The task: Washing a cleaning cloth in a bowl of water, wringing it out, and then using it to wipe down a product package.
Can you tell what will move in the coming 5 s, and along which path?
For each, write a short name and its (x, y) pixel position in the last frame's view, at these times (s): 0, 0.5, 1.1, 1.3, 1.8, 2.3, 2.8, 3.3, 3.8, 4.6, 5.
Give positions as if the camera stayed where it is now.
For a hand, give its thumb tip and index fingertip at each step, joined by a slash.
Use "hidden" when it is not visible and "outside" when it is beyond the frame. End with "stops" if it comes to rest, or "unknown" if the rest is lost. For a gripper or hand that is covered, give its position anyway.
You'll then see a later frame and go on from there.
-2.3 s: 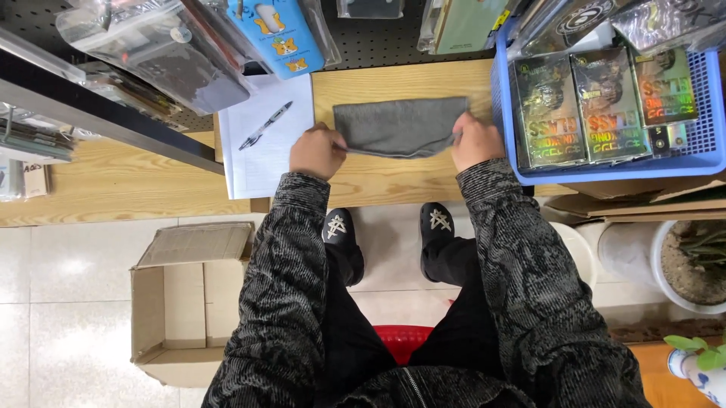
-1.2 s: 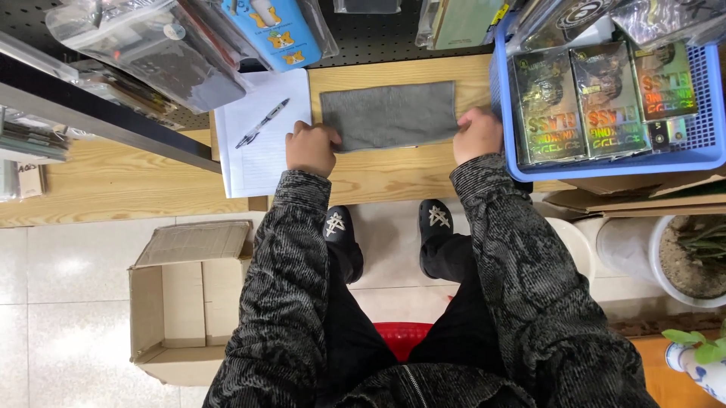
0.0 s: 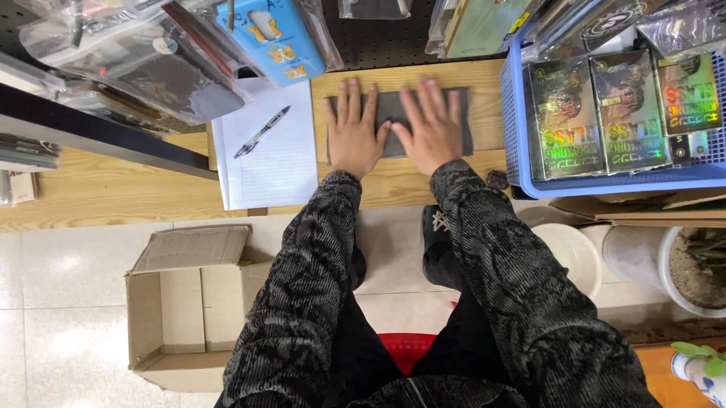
grey cleaning cloth: (398, 124) (397, 123) (397, 124) (398, 134) (401, 140) (407, 165) (396, 161) (399, 148) (401, 168) (391, 165) (396, 129)
left hand: (393, 120)/(374, 85) (380, 128)/(365, 85) (335, 159)/(341, 150) (333, 153)/(336, 148) (322, 137)/(316, 131) (410, 169)/(395, 153) (401, 168)/(390, 153) (403, 169)/(386, 143) (393, 173)/(387, 154) (351, 144)/(350, 121) (361, 107)/(358, 88)
right hand: (392, 125)/(402, 86) (411, 131)/(425, 95) (453, 157)/(453, 149) (460, 150)/(457, 142) (475, 119)/(486, 126) (413, 169)/(414, 159) (402, 177)/(401, 157) (405, 182)/(402, 149) (409, 175)/(417, 152) (424, 149)/(429, 120) (424, 104)/(427, 83)

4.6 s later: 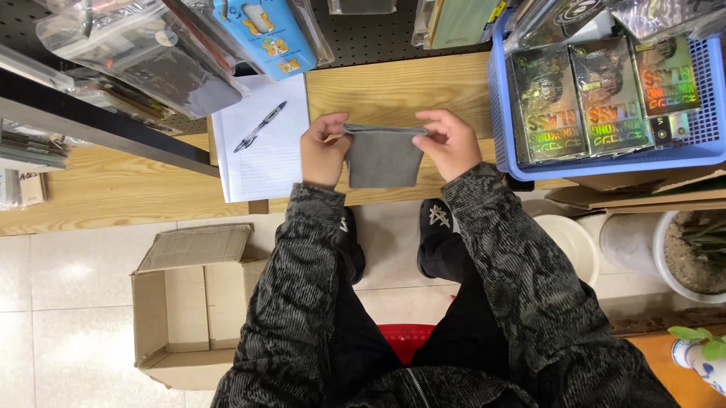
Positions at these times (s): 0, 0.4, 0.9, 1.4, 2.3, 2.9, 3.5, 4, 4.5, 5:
grey cleaning cloth: (383, 155) (389, 122) (386, 115) (386, 107) (378, 124) (390, 161) (410, 135) (425, 130) (388, 127) (371, 129)
left hand: (345, 137)/(344, 114) (355, 103)/(352, 84) (390, 126)/(380, 89) (383, 115)/(368, 81) (334, 149)/(331, 130) (399, 159)/(389, 175) (428, 180)/(427, 163) (387, 144)/(387, 134) (515, 133)/(573, 122) (536, 130)/(580, 130)
right hand: (414, 139)/(419, 111) (415, 98)/(417, 78) (389, 114)/(392, 88) (380, 128)/(382, 95) (362, 160)/(348, 147) (412, 149)/(435, 145) (428, 130)/(412, 136) (429, 133)/(425, 122) (439, 137)/(431, 128) (442, 142)/(429, 135)

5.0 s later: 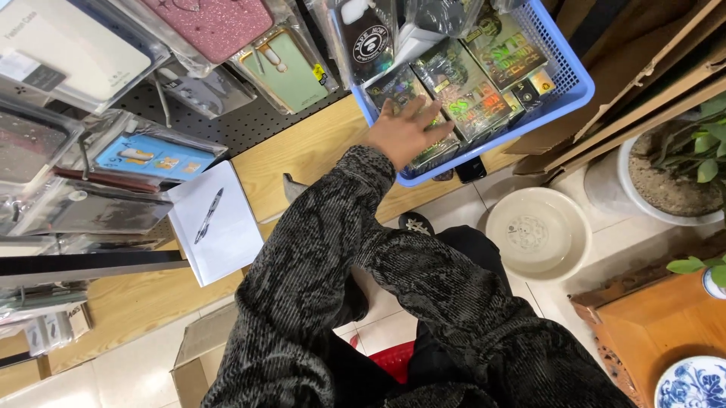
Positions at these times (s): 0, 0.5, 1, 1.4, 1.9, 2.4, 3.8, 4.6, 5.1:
grey cleaning cloth: (293, 188) (304, 187) (326, 176) (309, 195) (313, 211) (273, 281) (285, 251) (276, 243) (284, 242)
holographic screen protector package: (413, 119) (371, 124) (282, 207) (268, 216) (266, 241) (269, 233) (274, 244) (272, 241) (288, 252)
left hand: (416, 140)/(449, 126) (376, 162)/(356, 111) (241, 221)/(249, 200) (239, 216)/(220, 208) (230, 231)/(252, 201) (231, 229)/(236, 193) (236, 228)/(252, 195) (224, 230)/(236, 199) (245, 223)/(267, 202)
right hand: (359, 175)/(347, 173) (334, 180)/(322, 182) (322, 164)/(322, 164) (290, 210)/(293, 192) (322, 201)/(330, 195) (269, 335)/(241, 299) (284, 296)/(261, 259) (293, 284)/(268, 243) (285, 285)/(263, 246)

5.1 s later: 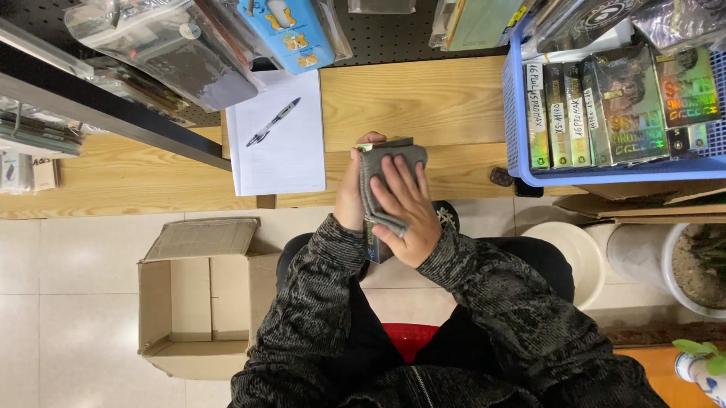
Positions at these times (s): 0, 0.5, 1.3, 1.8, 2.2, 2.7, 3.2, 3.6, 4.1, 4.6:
grey cleaning cloth: (391, 185) (434, 157) (404, 156) (426, 178) (400, 195) (420, 199) (423, 163) (431, 171) (398, 197) (435, 168)
holographic screen protector package: (385, 196) (374, 187) (401, 215) (354, 179) (376, 201) (367, 182) (390, 200) (365, 182) (356, 179) (387, 204)
left hand: (354, 145)/(382, 133) (322, 139)/(357, 122) (399, 161)/(410, 140) (327, 149)/(331, 118) (362, 159)/(370, 133) (343, 153)/(347, 131) (365, 161)/(368, 134) (337, 151)/(338, 123) (328, 149)/(329, 126) (364, 165)/(370, 134)
right hand: (373, 229)/(368, 179) (437, 165)/(415, 121) (406, 183)/(402, 136) (444, 207)/(411, 146) (418, 243)/(392, 198) (437, 243)/(406, 191) (440, 192)/(417, 149) (451, 194)/(434, 165) (415, 227)/(388, 189) (459, 174)/(447, 149)

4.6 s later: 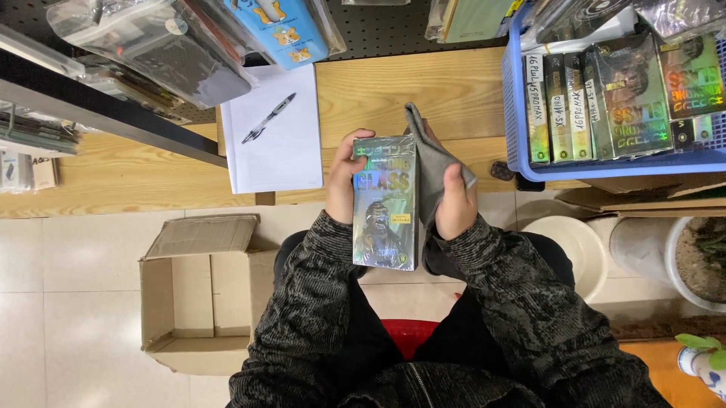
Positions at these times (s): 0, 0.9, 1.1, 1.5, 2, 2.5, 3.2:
grey cleaning cloth: (433, 164) (417, 177) (430, 167) (441, 152) (360, 209) (415, 152) (359, 239)
holographic screen protector package: (385, 202) (373, 185) (389, 196) (393, 199) (352, 173) (401, 209) (360, 189)
left hand: (360, 162)/(367, 130) (336, 153)/(336, 125) (363, 168)/(364, 138) (370, 164)/(359, 120) (314, 141)/(334, 112) (385, 160)/(404, 144) (328, 141)/(361, 143)
right hand: (458, 170)/(445, 145) (422, 190)/(411, 161) (443, 174)/(427, 154) (470, 166)/(466, 147) (350, 259)/(331, 215) (427, 164)/(408, 124) (385, 293)/(346, 254)

